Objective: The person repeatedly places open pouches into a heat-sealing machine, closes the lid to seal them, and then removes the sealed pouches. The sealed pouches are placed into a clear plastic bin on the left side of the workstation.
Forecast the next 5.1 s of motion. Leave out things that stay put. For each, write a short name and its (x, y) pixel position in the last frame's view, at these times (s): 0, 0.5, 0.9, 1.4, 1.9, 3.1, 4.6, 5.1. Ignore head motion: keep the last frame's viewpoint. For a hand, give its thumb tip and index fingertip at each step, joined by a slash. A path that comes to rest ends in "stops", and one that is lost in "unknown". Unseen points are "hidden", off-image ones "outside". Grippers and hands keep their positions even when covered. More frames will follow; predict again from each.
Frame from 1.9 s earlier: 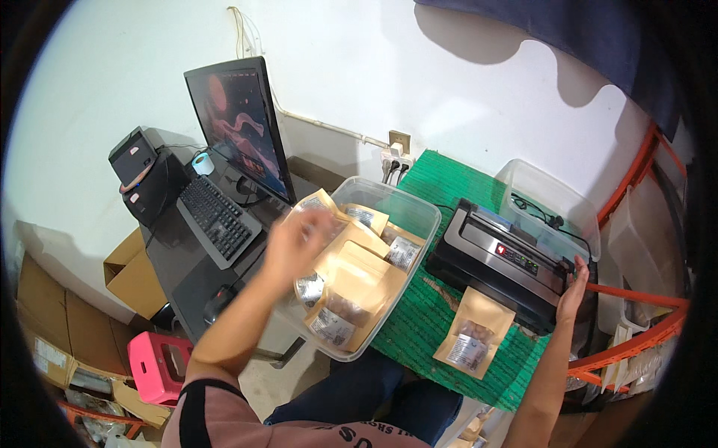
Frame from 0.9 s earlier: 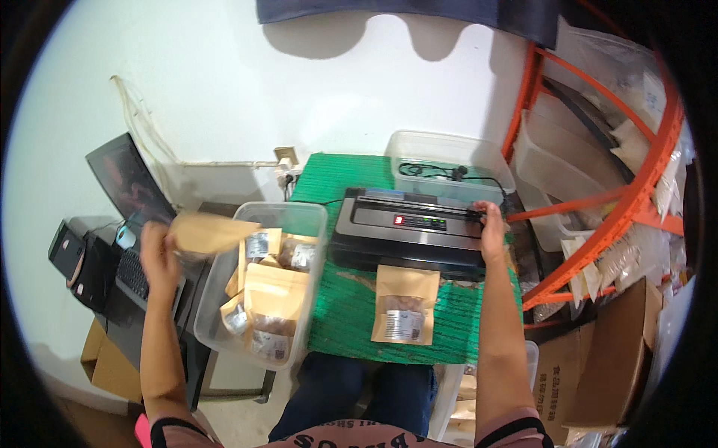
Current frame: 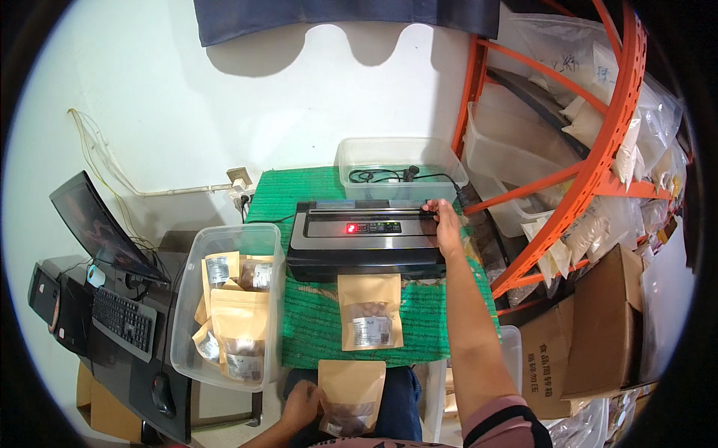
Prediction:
left hand: (320, 391)/(317, 391) (324, 287)/(317, 279) (305, 270)/(291, 258) (306, 273)/(289, 258) (306, 274)/(288, 260) (306, 273)/(288, 259) (290, 259)/(287, 260) (299, 258)/(294, 245)
right hand: (443, 199)/(429, 204) (448, 200)/(431, 204) (456, 199)/(435, 203) (457, 199)/(438, 203) (458, 199)/(437, 204) (459, 199)/(437, 204) (459, 198)/(438, 206) (443, 203)/(429, 212)

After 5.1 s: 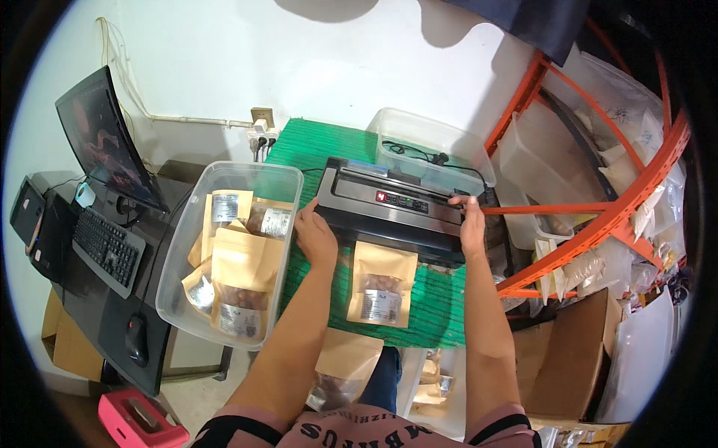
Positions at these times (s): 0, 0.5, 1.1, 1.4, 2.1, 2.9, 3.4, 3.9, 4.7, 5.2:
black heat sealer lid: (389, 223) (394, 221) (424, 126) (422, 119) (418, 122) (418, 122) (418, 122) (410, 143) (392, 227) (386, 223)
kraft paper window pouch: (381, 286) (381, 286) (380, 281) (404, 292) (435, 403) hidden hidden hidden hidden hidden
kraft paper window pouch: (342, 371) (342, 371) (342, 371) (342, 371) (340, 371) (382, 281) stops
left hand: (316, 214)/(314, 200) (306, 201)/(308, 191) (358, 83)/(355, 91) (358, 86)/(347, 82) (313, 366)/(305, 368) (362, 279)/(369, 274) (362, 276)/(378, 275) (361, 280)/(372, 279) (359, 280)/(373, 279) (363, 291)/(369, 282)
right hand: (473, 197)/(455, 202) (482, 238)/(467, 246) (404, 269)/(408, 277) (426, 293)/(422, 295) (425, 415)/(419, 422) (410, 280)/(403, 292) (445, 189)/(459, 179) (451, 154)/(461, 155) (430, 213)/(426, 204) (466, 199)/(474, 189)

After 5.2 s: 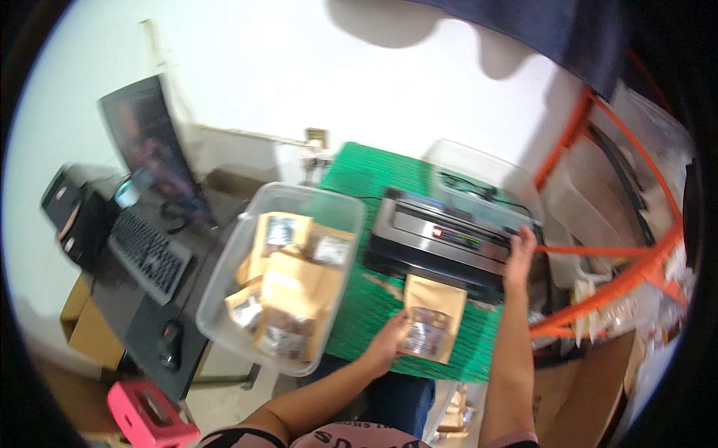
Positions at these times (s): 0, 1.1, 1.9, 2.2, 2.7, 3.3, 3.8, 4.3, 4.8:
kraft paper window pouch: (292, 306) (300, 307) (366, 402) stops
left hand: (409, 323)/(415, 314) (285, 312)/(284, 308) (352, 370)/(357, 377) (348, 368)/(342, 377) (344, 364)/(338, 373) stops

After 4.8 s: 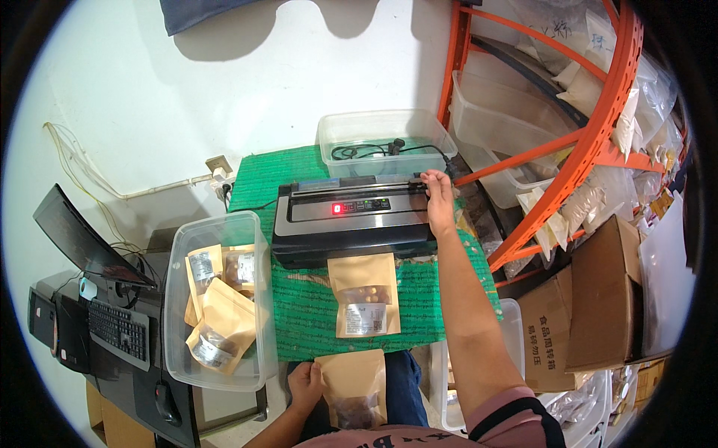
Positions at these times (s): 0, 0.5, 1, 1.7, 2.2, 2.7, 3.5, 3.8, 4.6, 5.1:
black heat sealer lid: (355, 230) (355, 230) (355, 230) (355, 230) (355, 230) (366, 224) (351, 124) stops
kraft paper window pouch: (365, 296) (365, 296) (365, 296) (365, 296) (365, 296) (365, 296) (414, 293) (511, 354) hidden hidden
kraft paper window pouch: (222, 326) (222, 326) (222, 326) (222, 326) (222, 326) (222, 326) (222, 326) (212, 334) (189, 305) (363, 298)
left hand: (316, 364)/(316, 372) (316, 365)/(315, 374) (317, 379)/(310, 374) (293, 207)/(283, 201) (299, 207)/(290, 203) (348, 254)/(355, 219) (282, 137)/(275, 121) (217, 279)/(210, 274) (182, 292)/(186, 301) (355, 291)/(356, 284)
right hand: (432, 175)/(427, 172) (432, 175)/(427, 173) (433, 176)/(427, 172) (433, 176)/(428, 174) (443, 178)/(437, 176) (459, 214)/(453, 224) (448, 301)/(443, 299) (520, 358)/(529, 344) (365, 350)/(361, 333) (384, 292)/(385, 289)

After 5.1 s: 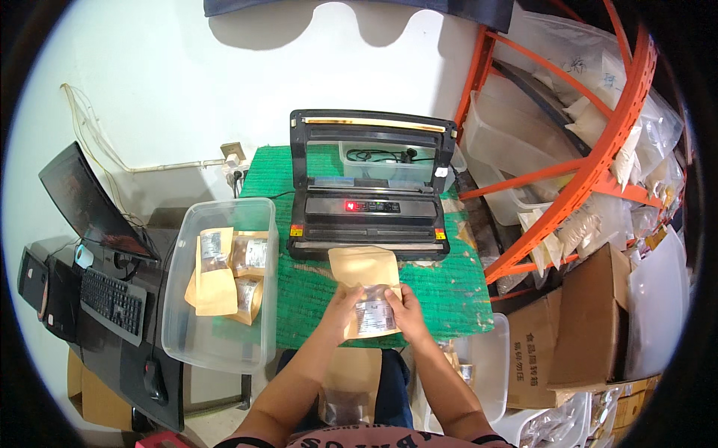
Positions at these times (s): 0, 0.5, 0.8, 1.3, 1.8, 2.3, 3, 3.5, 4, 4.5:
black heat sealer lid: (375, 125) (375, 125) (375, 125) (366, 125) (370, 175) (363, 231) stops
left hand: (358, 287)/(359, 281) (356, 281)/(364, 279) (358, 276)/(368, 272) (357, 276)/(367, 275) (356, 275)/(364, 273) (355, 276)/(366, 273) (341, 307)/(339, 296) (315, 387)/(312, 377) (358, 234)/(352, 222) (304, 184)/(291, 180)
right hand: (386, 290)/(386, 288) (394, 233)/(400, 222) (366, 216)/(365, 212) (408, 127)/(425, 110) (421, 199)/(421, 171) (405, 218)/(408, 200) (407, 197)/(419, 171) (410, 190)/(421, 173) (436, 180)/(427, 178) (435, 182)/(425, 182)

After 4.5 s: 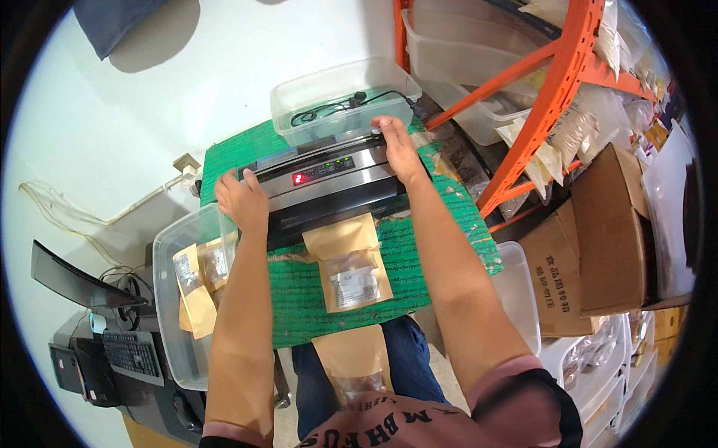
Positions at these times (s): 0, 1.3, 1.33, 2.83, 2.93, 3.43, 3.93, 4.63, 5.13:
black heat sealer lid: (332, 199) (332, 199) (332, 199) (332, 199) (332, 199) (332, 199) (332, 199) (322, 162) (301, 84)
kraft paper window pouch: (349, 264) (349, 264) (349, 264) (349, 264) (349, 264) (349, 264) (349, 264) (370, 268) (502, 334)
left hand: (247, 173)/(234, 173) (239, 181)/(237, 180) (239, 181)/(237, 180) (242, 183)/(242, 183) (242, 183)/(242, 183) (247, 181)/(246, 179) (255, 179)/(251, 180) (297, 184)/(285, 164) (272, 97)/(248, 75)
right hand: (385, 120)/(376, 123) (391, 119)/(378, 123) (391, 119)/(378, 123) (394, 117)/(379, 127) (394, 117)/(379, 127) (399, 117)/(383, 125) (422, 144)/(407, 148) (400, 260)/(396, 263) (521, 337)/(512, 336)

